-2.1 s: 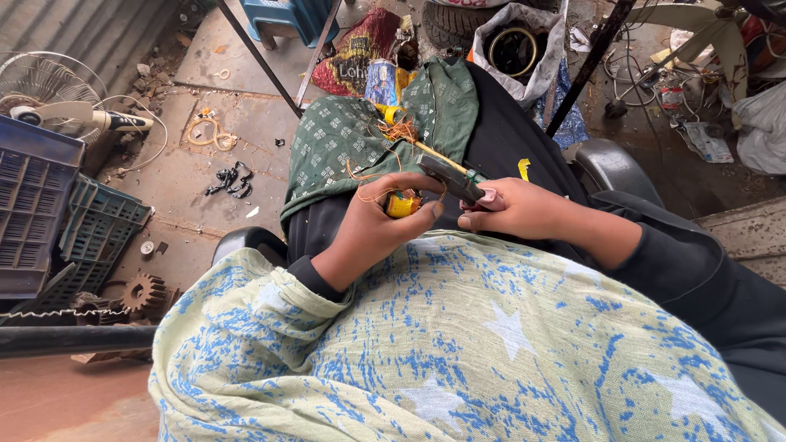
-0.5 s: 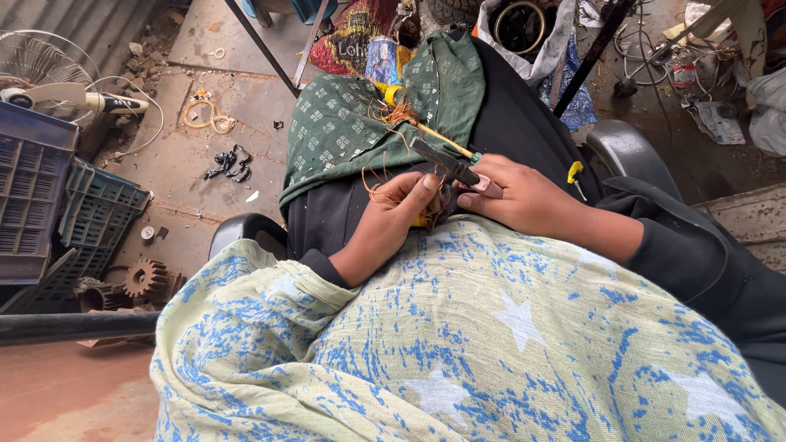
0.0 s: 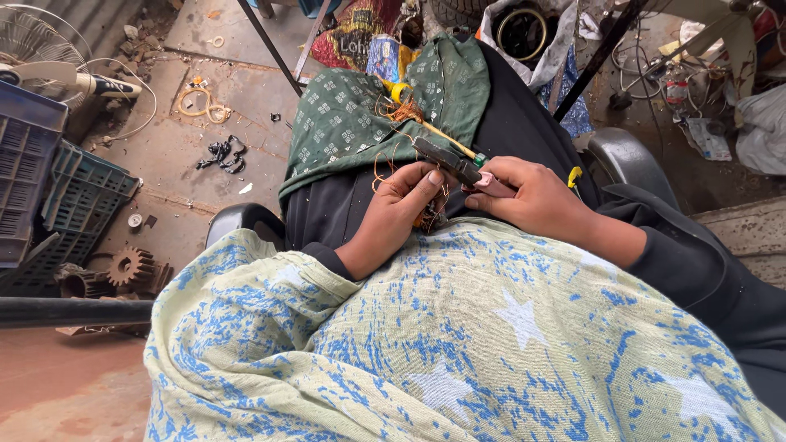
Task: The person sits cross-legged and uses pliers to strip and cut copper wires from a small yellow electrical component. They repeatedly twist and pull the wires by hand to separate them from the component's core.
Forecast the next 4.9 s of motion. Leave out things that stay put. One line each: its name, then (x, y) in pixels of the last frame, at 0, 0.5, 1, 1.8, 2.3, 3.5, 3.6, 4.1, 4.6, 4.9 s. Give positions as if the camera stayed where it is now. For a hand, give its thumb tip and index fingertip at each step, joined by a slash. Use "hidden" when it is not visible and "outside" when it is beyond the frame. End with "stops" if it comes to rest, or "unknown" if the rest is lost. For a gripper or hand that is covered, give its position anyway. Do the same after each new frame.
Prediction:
small yellow transformer with copper wires: (429, 215) (428, 212) (433, 207) (445, 220) (448, 224) (418, 157) (412, 153) (383, 121) (394, 157) (398, 151)
pliers with pink-red handles: (464, 171) (466, 173) (461, 177) (480, 177) (484, 180) (504, 164) stops
left hand: (435, 177)/(452, 181) (436, 176)/(451, 181) (435, 174)/(450, 182) (454, 193)/(465, 193) (458, 197)/(471, 197) (419, 168)/(417, 128) (421, 161)/(418, 119) (386, 125)/(386, 103) (376, 135)/(401, 151) (393, 148)/(407, 147)
right hand: (469, 203)/(479, 187) (478, 207)/(470, 193) (469, 213)/(475, 191) (473, 203)/(478, 181) (474, 206)/(471, 199) (429, 189)/(413, 145) (428, 179)/(415, 170) (472, 131)/(455, 133) (485, 146)/(474, 163) (488, 71)/(467, 95)

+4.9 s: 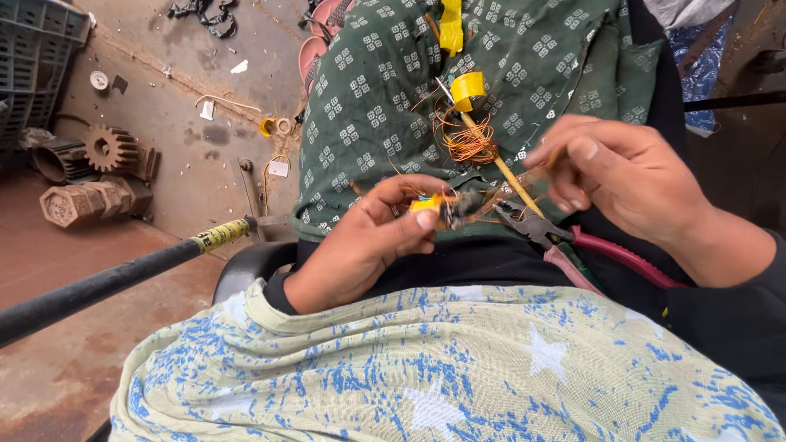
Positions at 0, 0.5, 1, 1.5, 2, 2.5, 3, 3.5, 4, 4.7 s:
small yellow transformer with copper wires: (430, 209) (444, 219) (464, 222) (434, 196) (434, 215) (441, 219) (467, 237) (451, 216) (430, 201) (434, 202)
left hand: (425, 215)/(442, 192) (444, 238)/(423, 142) (450, 248)/(443, 160) (430, 214)/(432, 185) (441, 235)/(444, 199) (452, 238)/(453, 203) (473, 255)/(483, 225) (444, 227)/(465, 202) (416, 200)/(435, 181) (432, 211)/(430, 179)
right hand: (586, 149)/(543, 166) (489, 204)/(461, 184) (497, 176)/(486, 173) (490, 208)/(489, 195) (533, 148)/(503, 151) (504, 185)/(482, 199) (581, 153)/(530, 179) (547, 131)/(509, 109) (514, 201)/(495, 203) (483, 213)/(474, 188)

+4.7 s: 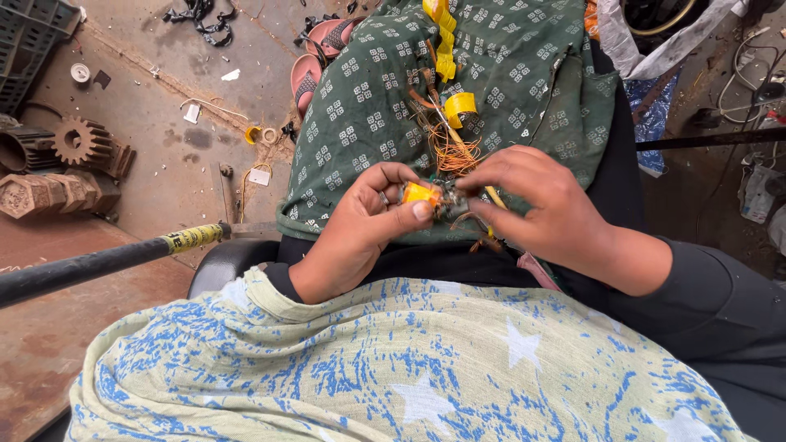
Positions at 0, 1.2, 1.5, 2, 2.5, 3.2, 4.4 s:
small yellow transformer with copper wires: (424, 198) (449, 223) (436, 202) (422, 183) (440, 217) (440, 210) (424, 194)
pliers with pink-red handles: (528, 259) (528, 259) (528, 259) (528, 259) (528, 259) (528, 259) (513, 230)
left hand: (422, 206)/(421, 176) (441, 245)/(438, 214) (435, 220)/(426, 196) (405, 179)/(426, 177) (427, 206)/(436, 221) (449, 233)/(443, 204) (437, 205)/(447, 182)
right hand: (470, 212)/(463, 187) (489, 214)/(483, 205) (486, 205)/(474, 189) (507, 178)/(503, 149) (467, 222)/(468, 204) (476, 214)/(469, 184) (525, 217)/(530, 185)

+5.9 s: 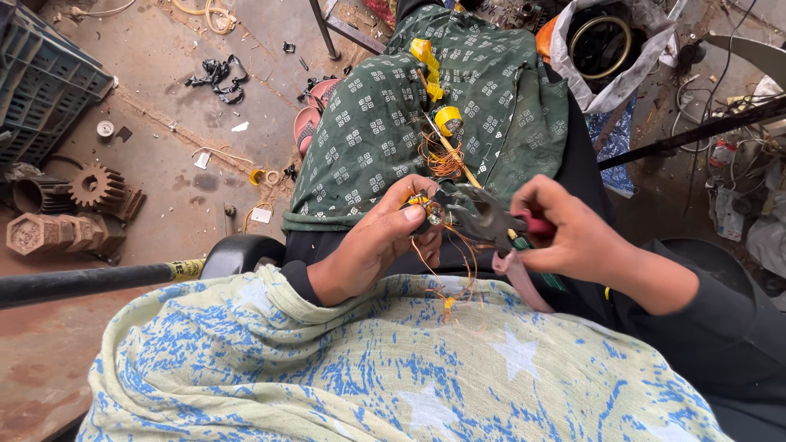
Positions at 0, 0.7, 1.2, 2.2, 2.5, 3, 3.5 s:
small yellow transformer with copper wires: (424, 209) (406, 208) (406, 209) (420, 198) (422, 224) (416, 212) (417, 215)
pliers with pink-red handles: (500, 230) (455, 224) (458, 218) (489, 208) (488, 218) (470, 217) (469, 215)
left hand: (418, 211)/(438, 199) (410, 212)/(422, 197) (425, 227)/(413, 194) (382, 193)/(425, 200) (418, 236)/(437, 208) (422, 233)/(413, 193) (429, 239)/(417, 194)
right hand: (508, 258)/(520, 218) (491, 250)/(466, 212) (484, 257)/(471, 219) (505, 240)/(501, 197) (503, 245)/(503, 203) (481, 271)/(465, 246) (475, 257)/(454, 231)

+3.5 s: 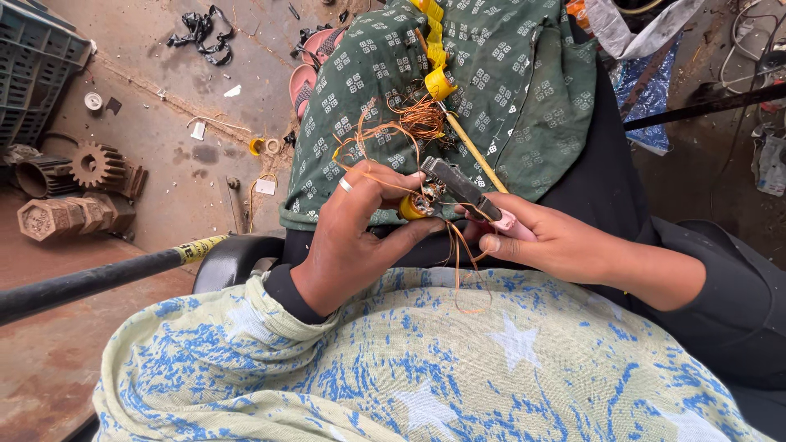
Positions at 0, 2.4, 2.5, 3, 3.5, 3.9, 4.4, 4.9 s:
small yellow transformer with copper wires: (419, 204) (404, 253) (400, 257) (404, 214) (417, 167) (344, 133) (414, 188) (416, 172)
pliers with pink-red handles: (478, 201) (458, 229) (452, 229) (448, 189) (471, 189) (495, 182) (484, 188) (487, 184)
left hand: (433, 228)/(417, 181) (529, 298)/(552, 238) (527, 302)/(549, 242) (520, 271)/(521, 207) (432, 191)/(417, 144) (371, 160)/(350, 111) (412, 189)/(421, 171) (402, 167)/(421, 156)
right hand: (486, 242)/(462, 211) (450, 262)/(424, 240) (461, 261)/(439, 247) (461, 261)/(442, 229) (487, 256)/(464, 223) (523, 245)/(485, 214) (501, 251)/(470, 198) (499, 247)/(473, 203)

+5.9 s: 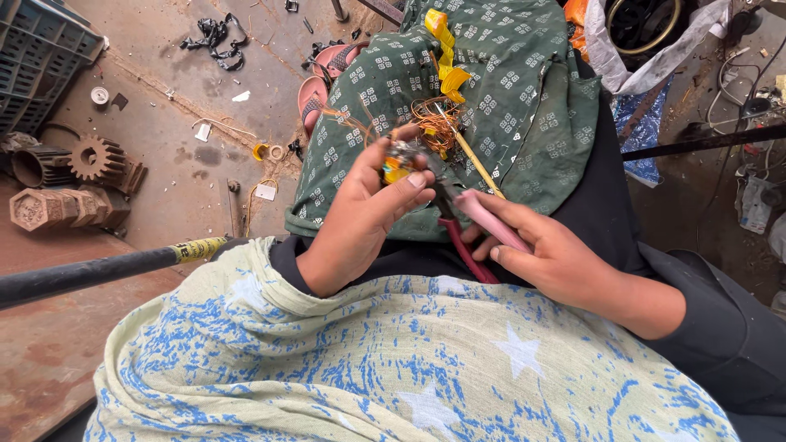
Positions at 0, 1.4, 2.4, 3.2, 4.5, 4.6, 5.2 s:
small yellow transformer with copper wires: (398, 166) (476, 226) (471, 244) (479, 252) (470, 230) stops
left hand: (413, 179)/(412, 131) (467, 242)/(469, 206) (474, 261)/(460, 224) (482, 274)/(473, 232) (463, 250)/(477, 215) (462, 248)/(477, 212) (469, 254)/(478, 218)
right hand: (496, 252)/(471, 196) (505, 240)/(509, 234) (519, 236)/(526, 225) (517, 251)/(514, 242) (536, 224)/(530, 218) (533, 207)/(527, 195) (495, 252)/(502, 237)

